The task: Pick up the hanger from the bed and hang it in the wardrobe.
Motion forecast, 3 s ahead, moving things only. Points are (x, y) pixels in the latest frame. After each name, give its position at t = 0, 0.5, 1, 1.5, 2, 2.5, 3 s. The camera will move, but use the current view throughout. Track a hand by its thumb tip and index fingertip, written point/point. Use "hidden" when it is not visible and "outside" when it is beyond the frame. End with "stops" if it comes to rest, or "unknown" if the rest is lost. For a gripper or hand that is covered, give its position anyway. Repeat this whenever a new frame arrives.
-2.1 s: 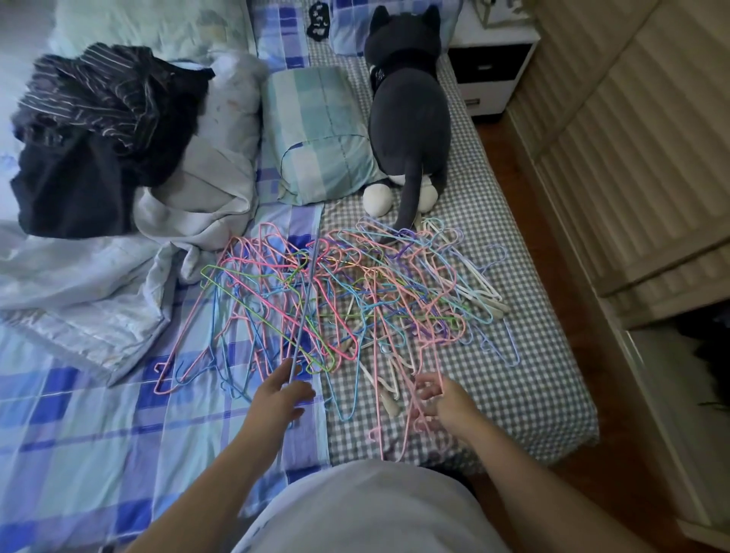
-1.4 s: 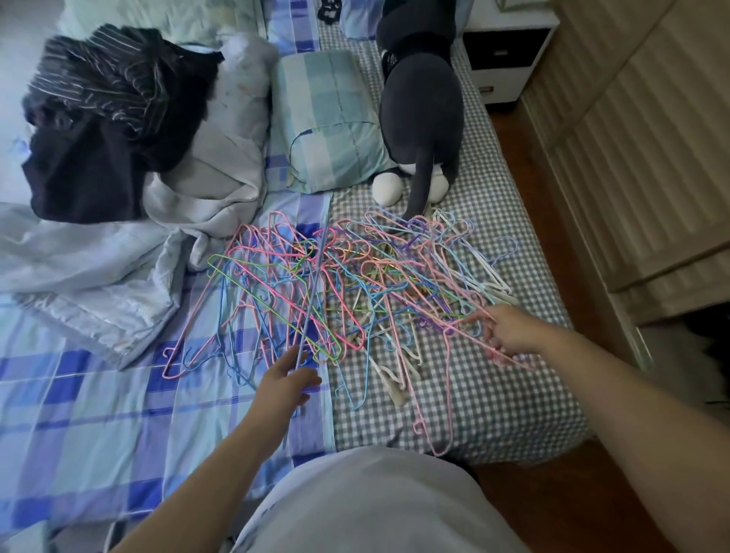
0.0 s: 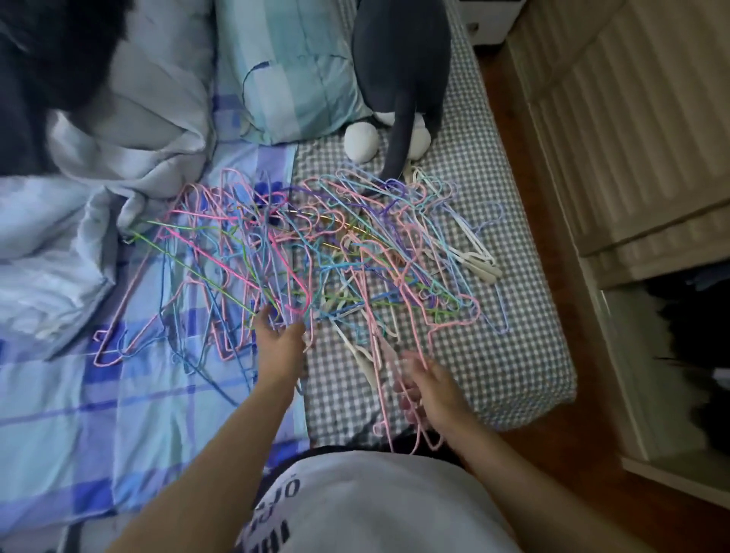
lavender plastic hanger: (269, 262) (262, 266) (267, 284) (250, 282) (246, 270) (228, 276) (235, 284)
pale pink plastic hanger: (408, 348) (400, 304) (391, 293) (418, 319) (412, 365) (409, 369) (435, 330)
left hand: (297, 326)/(277, 308) (272, 330)/(239, 298) (266, 345)/(242, 322) (240, 339)/(215, 320) (240, 338)/(221, 318) (245, 347)/(219, 323) (244, 366)/(222, 339)
right hand: (409, 359)/(398, 357) (402, 325)/(418, 356) (381, 315)/(391, 341) (437, 330)/(427, 338) (425, 388)/(413, 385) (432, 398)/(436, 367) (512, 349)/(487, 303)

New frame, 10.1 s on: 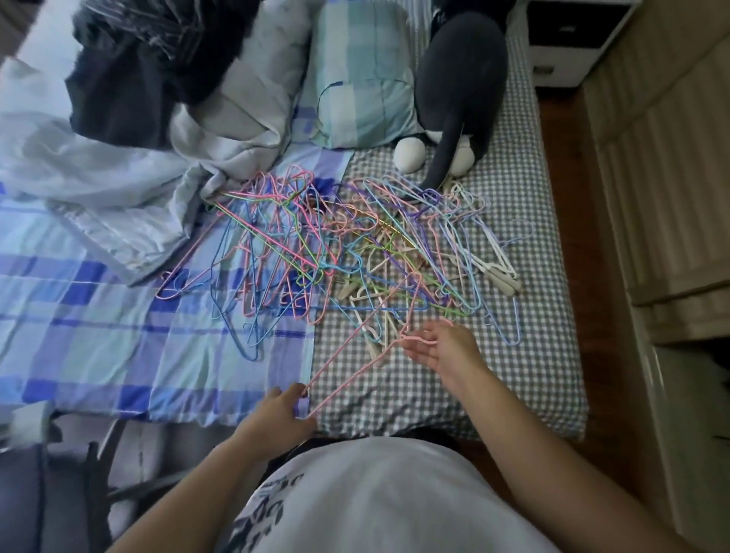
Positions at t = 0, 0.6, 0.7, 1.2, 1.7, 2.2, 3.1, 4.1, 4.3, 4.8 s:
pink plastic hanger: (371, 345) (364, 339) (364, 338) (346, 352) (308, 325) (270, 298) (317, 194) hidden hidden hidden
blue plastic hanger: hidden hidden hidden hidden (393, 317) (361, 296) (496, 181) hidden hidden hidden
left hand: (316, 418)/(304, 397) (309, 400)/(289, 391) (311, 399)/(289, 388) (284, 425)/(272, 415) (272, 400)/(271, 404) (256, 385)/(275, 384) (309, 263)/(311, 273) unknown
right hand: (431, 331)/(422, 326) (437, 312)/(436, 306) (433, 311)/(429, 307) (419, 316)/(413, 316) (438, 343)/(437, 340) (407, 320)/(404, 316) (573, 189)/(554, 209) unknown

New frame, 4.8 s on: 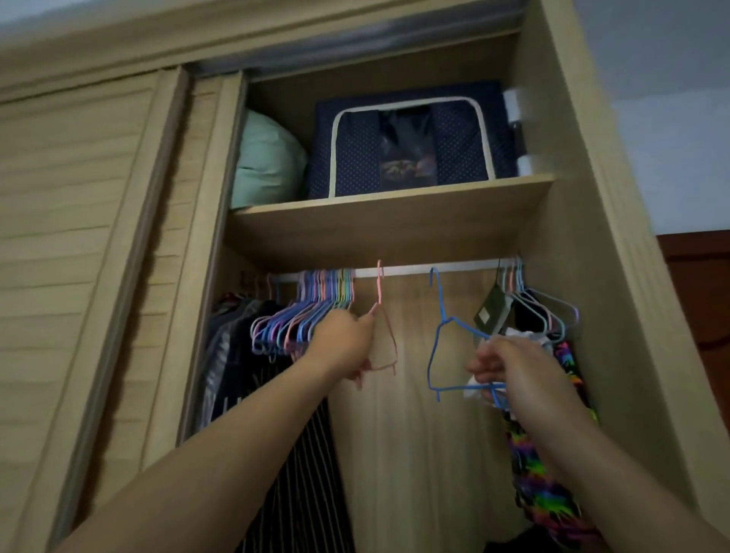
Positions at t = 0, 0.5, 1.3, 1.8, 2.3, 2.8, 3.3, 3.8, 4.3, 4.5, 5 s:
pink plastic hanger: (374, 333) (361, 320) (340, 324) (340, 324) (340, 324) hidden hidden hidden hidden hidden hidden
blue plastic hanger: (459, 356) (427, 334) (353, 320) (345, 323) (364, 333) hidden hidden hidden hidden hidden hidden
left hand: (368, 316)/(370, 343) (361, 305)/(365, 320) (306, 316)/(301, 317) (289, 330)/(285, 328) (233, 422)/(232, 419) unknown
right hand: (485, 348)/(472, 358) (453, 337)/(440, 344) (352, 314)/(351, 322) (343, 306)/(338, 336) (286, 383)/(287, 380) unknown

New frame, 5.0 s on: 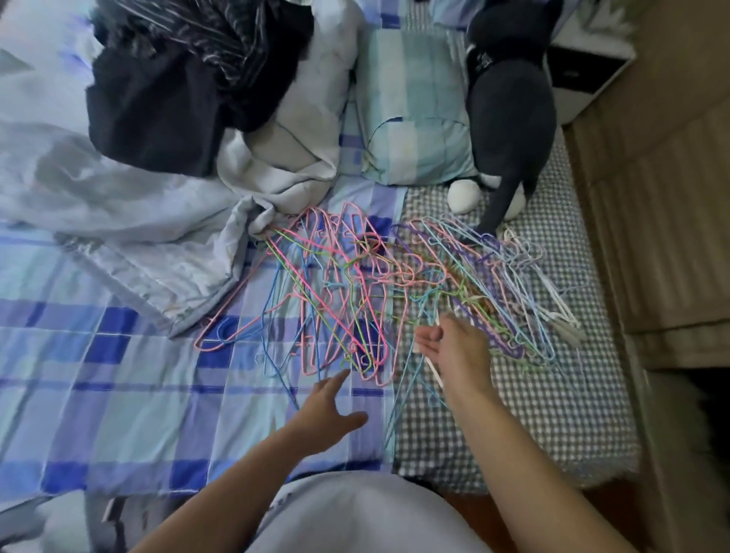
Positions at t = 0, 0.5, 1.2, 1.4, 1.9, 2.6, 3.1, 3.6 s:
turquoise plastic hanger: (413, 359) (436, 315) (423, 306) (419, 304) (417, 314) (408, 300) (597, 285) outside
dark blue plastic hanger: (291, 336) (291, 336) (291, 336) (293, 347) (268, 324) (235, 282) (411, 218) outside
left hand: (366, 414)/(347, 367) (383, 402)/(358, 359) (362, 415)/(352, 393) (307, 423)/(303, 434) (260, 381)/(271, 396) (189, 357)/(214, 363) (412, 298)/(419, 317) outside
right hand: (445, 314)/(434, 329) (484, 278)/(471, 304) (404, 365)/(407, 361) (418, 376)/(421, 382) (408, 366)/(404, 375) (391, 344)/(388, 355) (559, 385)/(556, 384) outside

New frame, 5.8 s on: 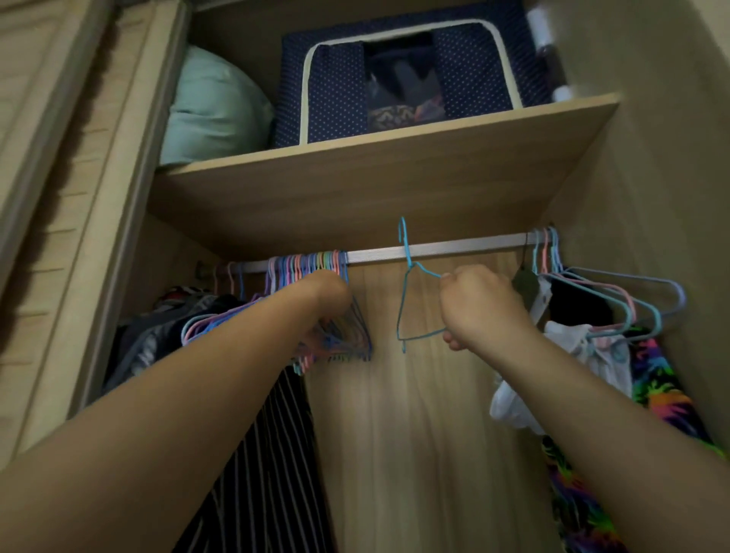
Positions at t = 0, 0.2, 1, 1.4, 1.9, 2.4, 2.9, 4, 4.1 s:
turquoise plastic hanger: (424, 302) (412, 285) (327, 315) (335, 312) hidden hidden hidden hidden hidden
right hand: (452, 284)/(447, 303) (419, 284)/(416, 289) (314, 301)/(338, 325) (297, 338)/(325, 328) unknown

